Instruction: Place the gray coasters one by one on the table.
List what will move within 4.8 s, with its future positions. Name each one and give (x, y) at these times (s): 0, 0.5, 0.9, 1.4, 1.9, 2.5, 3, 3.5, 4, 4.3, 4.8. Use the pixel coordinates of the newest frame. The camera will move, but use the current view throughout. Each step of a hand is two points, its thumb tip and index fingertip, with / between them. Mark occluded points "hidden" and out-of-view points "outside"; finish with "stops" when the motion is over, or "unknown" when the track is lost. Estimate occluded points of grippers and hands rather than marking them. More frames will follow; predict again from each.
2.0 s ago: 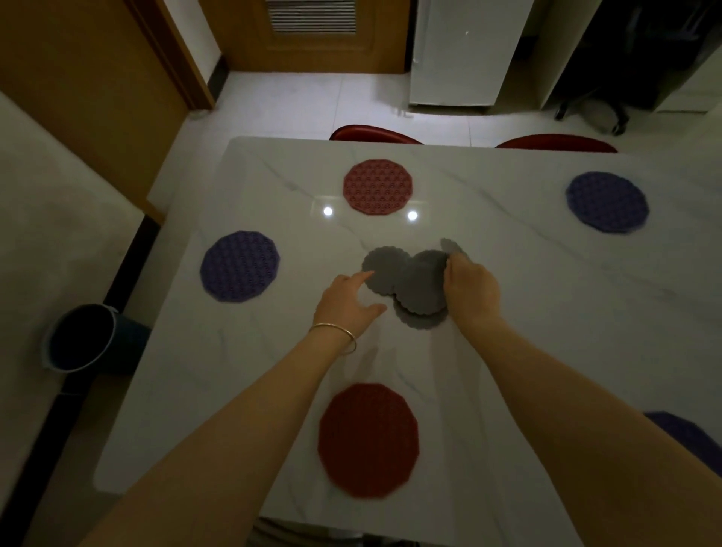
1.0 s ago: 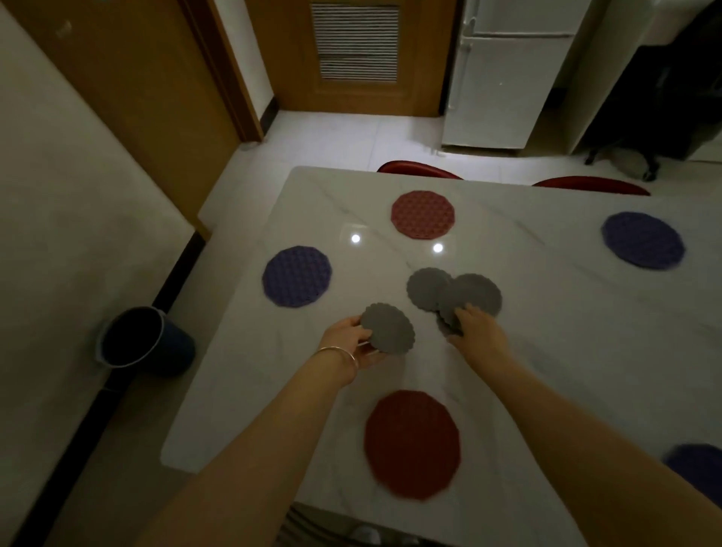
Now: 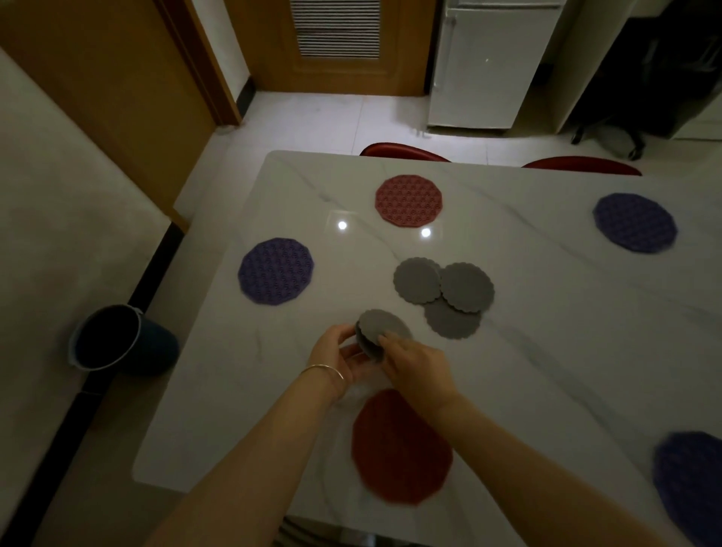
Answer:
gray scalloped coaster: (466, 288) (466, 288) (466, 288) (447, 281) (382, 333) (385, 332) (385, 331) hidden hidden hidden hidden
gray scalloped coaster: (452, 315) (452, 315) (452, 315) (452, 315) (452, 315) (452, 315) (440, 303) (378, 327) (383, 331) (386, 330) hidden
gray scalloped coaster: (417, 280) (417, 280) (417, 280) (417, 280) (417, 280) (417, 280) (417, 280) (417, 280) (417, 280) (414, 281) (388, 326)
left hand: (359, 332)/(372, 332) (362, 338)/(373, 341) (356, 337)/(365, 336) (359, 335)/(367, 335) (356, 334)/(368, 335) (361, 333)/(365, 326) (356, 325)/(365, 326) (345, 320)/(367, 326) (351, 321)/(368, 327) stops
right hand: (388, 366)/(384, 345) (388, 380)/(382, 358) (447, 310)/(469, 279) (447, 294)/(446, 273) (386, 368)/(385, 350) (420, 328)/(425, 304) (468, 339)/(463, 333) (398, 344)/(387, 316) (410, 308)/(408, 284) (417, 303)/(419, 280) (412, 356)/(399, 323)

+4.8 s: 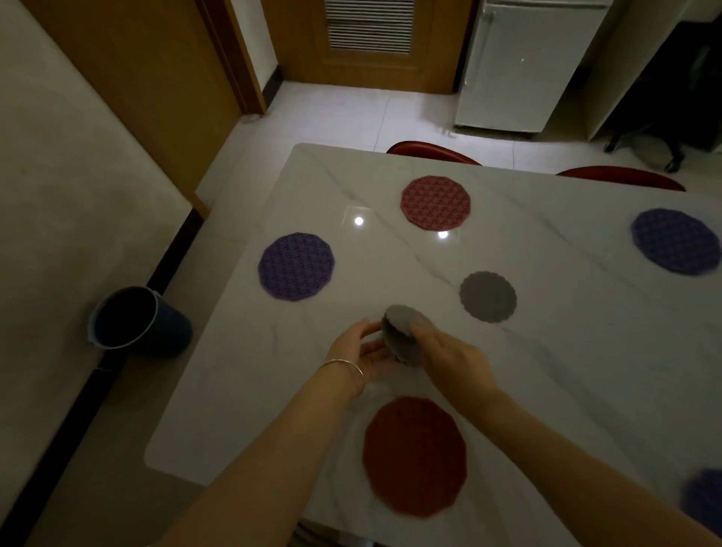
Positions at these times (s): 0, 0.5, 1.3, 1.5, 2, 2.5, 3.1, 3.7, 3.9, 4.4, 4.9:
gray scalloped coaster: (407, 332) (411, 337) (419, 337) (437, 337) (509, 387) (524, 429) (707, 507) outside outside outside outside
gray scalloped coaster: (487, 297) (487, 295) (502, 297) (539, 336) (542, 479) (538, 496) (541, 501) stops
left hand: (372, 323)/(389, 328) (377, 325)/(392, 332) (398, 346)/(396, 333) (412, 346)/(410, 331) (470, 393)/(471, 373) (480, 436)/(480, 414) (619, 481)/(620, 446) outside outside outside outside
right hand: (431, 364)/(420, 330) (470, 312)/(476, 285) (527, 312)/(516, 290) (568, 363)/(554, 337) outside/(532, 518) outside/(530, 543) outside outside outside outside outside

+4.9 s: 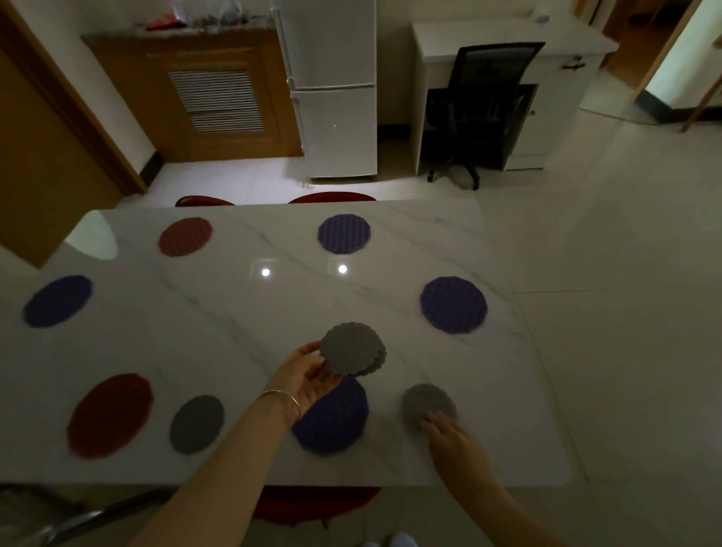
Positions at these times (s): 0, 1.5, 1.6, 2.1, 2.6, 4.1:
gray scalloped coaster: (351, 348) (523, 259) (523, 250) (497, 193) (442, 165) (420, 231)
left hand: (324, 364)/(326, 348) (514, 268)/(509, 260) (512, 257)/(506, 252) (483, 198)/(482, 192) (444, 166)/(434, 161) (471, 270)/(459, 273)
right hand: (438, 477)/(426, 441) (548, 260)/(553, 228) (547, 252)/(554, 213) (517, 189)/(521, 163) (464, 159)/(452, 145) (442, 217)/(431, 214)

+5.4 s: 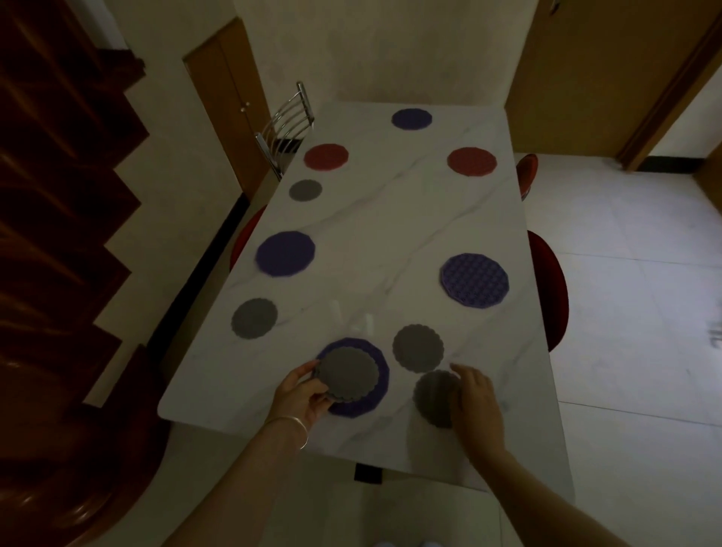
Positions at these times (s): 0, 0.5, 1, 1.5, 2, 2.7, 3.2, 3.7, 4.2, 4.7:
gray scalloped coaster: (347, 373) (345, 372) (354, 354) (499, 273) (603, 235) (522, 165) (473, 194) (492, 218) (513, 248) (512, 225)
gray scalloped coaster: (419, 347) (417, 345) (417, 318) (550, 237) (667, 202) (539, 126) (460, 172) (464, 201) (470, 231) (477, 226)
left hand: (329, 389)/(324, 366) (325, 387)/(321, 365) (335, 368)/(335, 348) (480, 284)/(479, 269) (585, 246)/(572, 237) (510, 179)/(508, 168) (472, 215)/(460, 209) (495, 240)/(483, 239) (520, 272)/(510, 268) (517, 247)/(505, 243)
right hand: (451, 392)/(450, 369) (411, 361)/(410, 347) (424, 337)/(410, 310) (550, 243)/(547, 221) (684, 207)/(673, 187) (551, 119)/(540, 110) (473, 153)/(461, 155) (475, 179)/(463, 184) (495, 219)/(480, 224) (502, 209)/(482, 205)

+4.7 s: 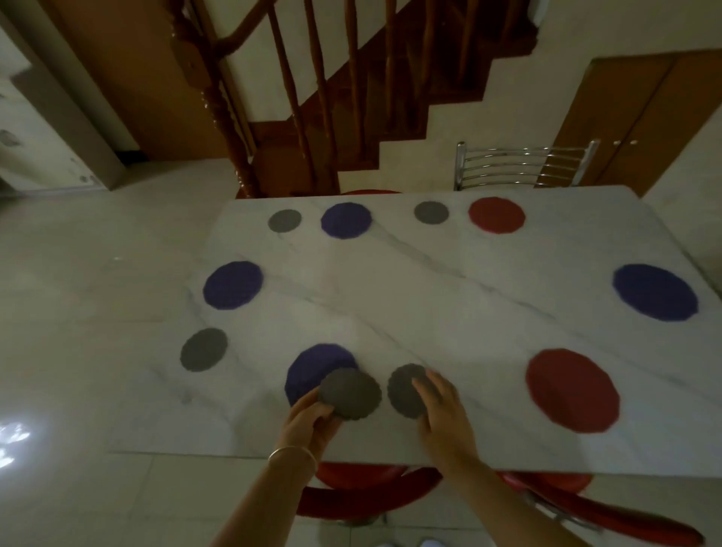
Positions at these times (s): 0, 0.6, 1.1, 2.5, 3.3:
gray scalloped coaster: hidden hidden (676, 341) (720, 245) (616, 224)
gray scalloped coaster: (350, 394) (606, 308) outside outside hidden
left hand: (332, 411)/(334, 393) (576, 317)/(574, 293) (663, 355)/(655, 334) (698, 256)/(684, 240) (619, 235)/(601, 224)
right hand: (422, 409)/(414, 374) (595, 339)/(598, 306) outside (721, 263)/(715, 248) (629, 235)/(622, 221)

